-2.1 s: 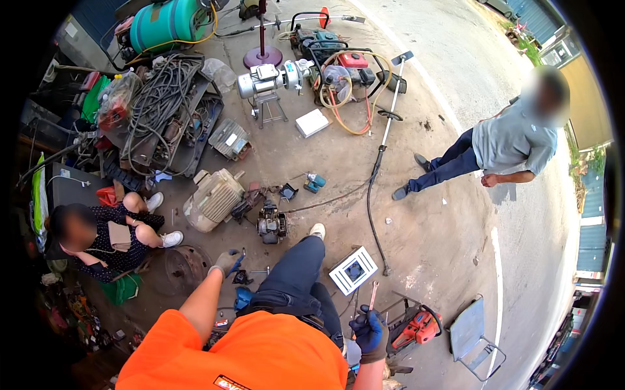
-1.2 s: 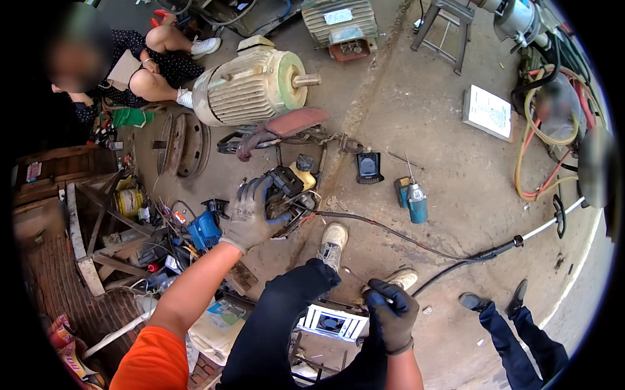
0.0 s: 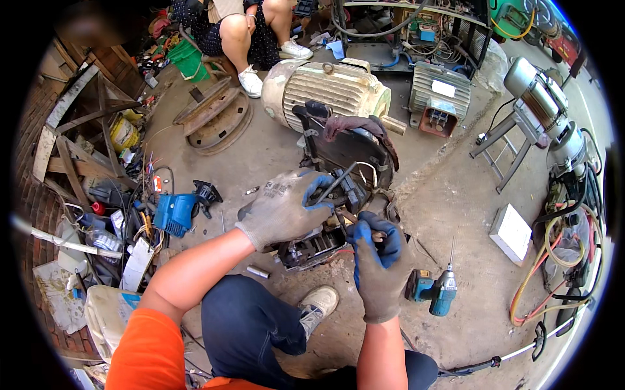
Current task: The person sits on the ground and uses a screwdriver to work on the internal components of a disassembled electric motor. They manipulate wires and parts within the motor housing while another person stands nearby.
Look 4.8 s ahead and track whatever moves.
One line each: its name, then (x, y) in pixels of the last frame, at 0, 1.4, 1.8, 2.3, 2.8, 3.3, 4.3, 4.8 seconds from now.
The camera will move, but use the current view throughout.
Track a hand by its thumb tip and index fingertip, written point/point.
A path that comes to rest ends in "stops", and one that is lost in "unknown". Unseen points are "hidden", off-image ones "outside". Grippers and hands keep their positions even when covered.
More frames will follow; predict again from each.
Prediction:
rusty open-end wrench: (365, 234) (352, 221) hidden hidden hidden hidden hidden hidden
small brush cutter engine: (314, 229) (321, 229) (318, 227) (317, 227) (312, 227) (303, 224) stops
left hand: (326, 208)/(323, 178) (331, 192)/(330, 177) (330, 194)/(331, 178) (330, 196)/(330, 180) (327, 206)/(328, 176) (319, 207)/(324, 186) (317, 203)/(325, 173) (322, 207)/(330, 177)
right hand: (362, 229)/(365, 218) (348, 225)/(358, 213) (338, 214)/(349, 214) (339, 217)/(353, 210) (335, 219)/(345, 216) (327, 220)/(341, 214) stops

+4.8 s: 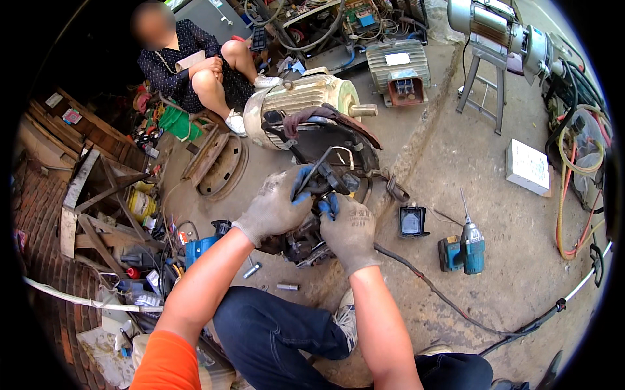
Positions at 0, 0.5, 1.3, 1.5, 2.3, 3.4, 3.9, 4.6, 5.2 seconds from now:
rusty open-end wrench: hidden hidden hidden hidden hidden hidden hidden (450, 219) (324, 203)
left hand: (309, 198)/(310, 171) (312, 195)/(310, 171) (313, 199)/(318, 186) (305, 194)/(316, 185) (311, 204)/(319, 193) (306, 186)/(316, 180) (308, 183)/(314, 175) (316, 206)/(329, 201) (320, 206)/(330, 205)
right hand: (326, 210)/(332, 206) (326, 207)/(331, 200) (327, 224)/(333, 212) (332, 231)/(338, 218) (332, 235)/(340, 228) (318, 208)/(338, 204) (319, 203)/(338, 207) (514, 168)/(472, 182) (326, 200)/(328, 187)

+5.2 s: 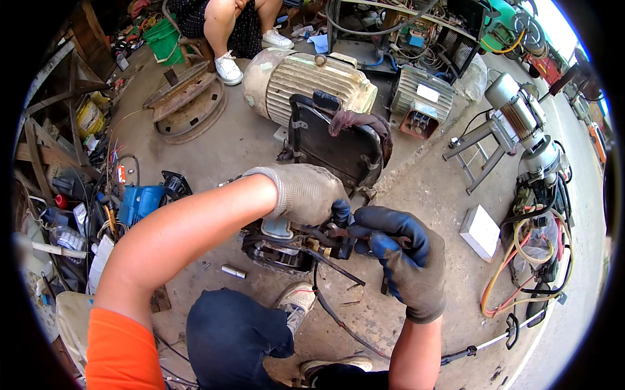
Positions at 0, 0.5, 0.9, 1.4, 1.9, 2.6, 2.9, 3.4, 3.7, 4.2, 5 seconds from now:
rusty open-end wrench: (363, 235) (368, 235) (355, 236) (357, 220) (360, 218) (355, 220) stops
right hand: (376, 238)/(367, 216) (364, 244)/(360, 216) (364, 242)/(361, 218) (347, 230)/(348, 215) (349, 229)/(345, 214) (346, 233)/(340, 221) (345, 228)/(340, 215) (345, 230)/(341, 214) (348, 237)/(345, 209) stops

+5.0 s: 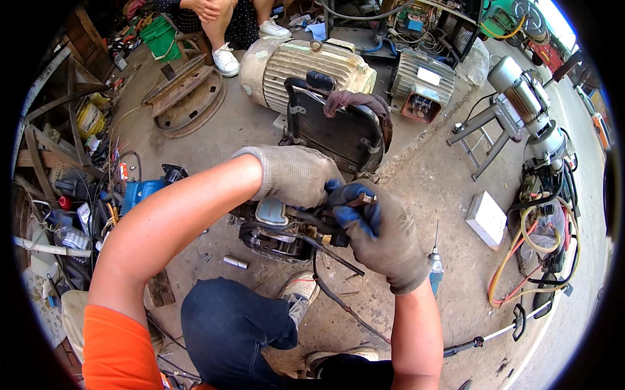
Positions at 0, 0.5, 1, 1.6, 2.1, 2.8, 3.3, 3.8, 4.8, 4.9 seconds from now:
left hand: (323, 200)/(327, 195) (330, 204)/(327, 197) (294, 241)/(330, 204) (301, 247)/(325, 205) (302, 241)/(325, 204) (311, 244)/(320, 211) (305, 235)/(321, 203) (306, 238)/(323, 203) stops

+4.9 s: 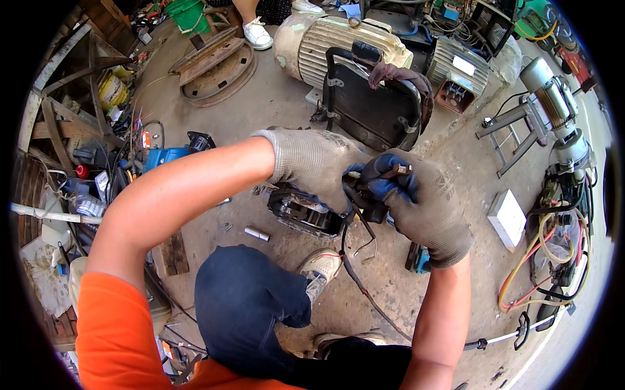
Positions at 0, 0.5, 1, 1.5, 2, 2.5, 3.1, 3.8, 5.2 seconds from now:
rusty open-end wrench: (387, 175) (405, 177) (382, 176) (391, 165) (391, 167) (385, 169) (384, 167) (378, 170) (375, 166)
left hand: (341, 209)/(359, 179) (346, 210)/(363, 177) (342, 206)/(357, 182) (340, 206)/(347, 178) (337, 214)/(352, 181) (339, 220)/(355, 183) (338, 215)/(350, 180) (331, 213)/(346, 185) (342, 220)/(347, 185)
right hand: (381, 192)/(373, 168) (398, 192)/(392, 170) (380, 194)/(378, 167) (381, 180)/(383, 168) (382, 182)/(384, 170) (377, 181)/(377, 172) (378, 180)/(378, 173) (375, 183)/(372, 173) (374, 186)/(377, 170)

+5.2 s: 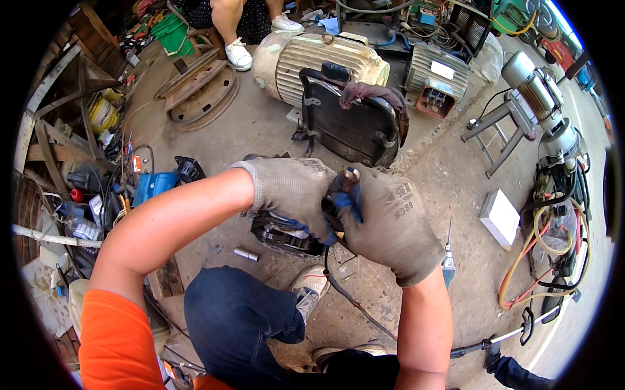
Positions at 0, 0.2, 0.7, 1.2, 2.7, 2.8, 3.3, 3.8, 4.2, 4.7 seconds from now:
rusty open-end wrench: (348, 183) (358, 176) (363, 174) (359, 177) hidden hidden (462, 333) (458, 325) (458, 321) hidden
small brush cutter engine: (296, 220) (297, 220) (296, 221) (296, 220) (300, 203) (292, 195) (339, 255) (301, 201) (308, 211) (310, 200)
left hand: (321, 238)/(325, 203) (321, 237)/(325, 201) (322, 239)/(325, 205) (326, 239)/(328, 203) (312, 187)/(337, 163) (305, 166)/(326, 142) (375, 241)/(397, 223) (345, 205)/(343, 198) (350, 196)/(355, 179) (335, 170)/(340, 152)
right hand: (347, 203)/(350, 187) (347, 195)/(357, 181) (348, 190)/(358, 181) (346, 196)/(356, 179) (381, 325)/(402, 305) (371, 339)/(391, 321) (447, 340)/(454, 333) (444, 335)/(450, 327) (447, 328)/(453, 322) (436, 316)/(444, 303)

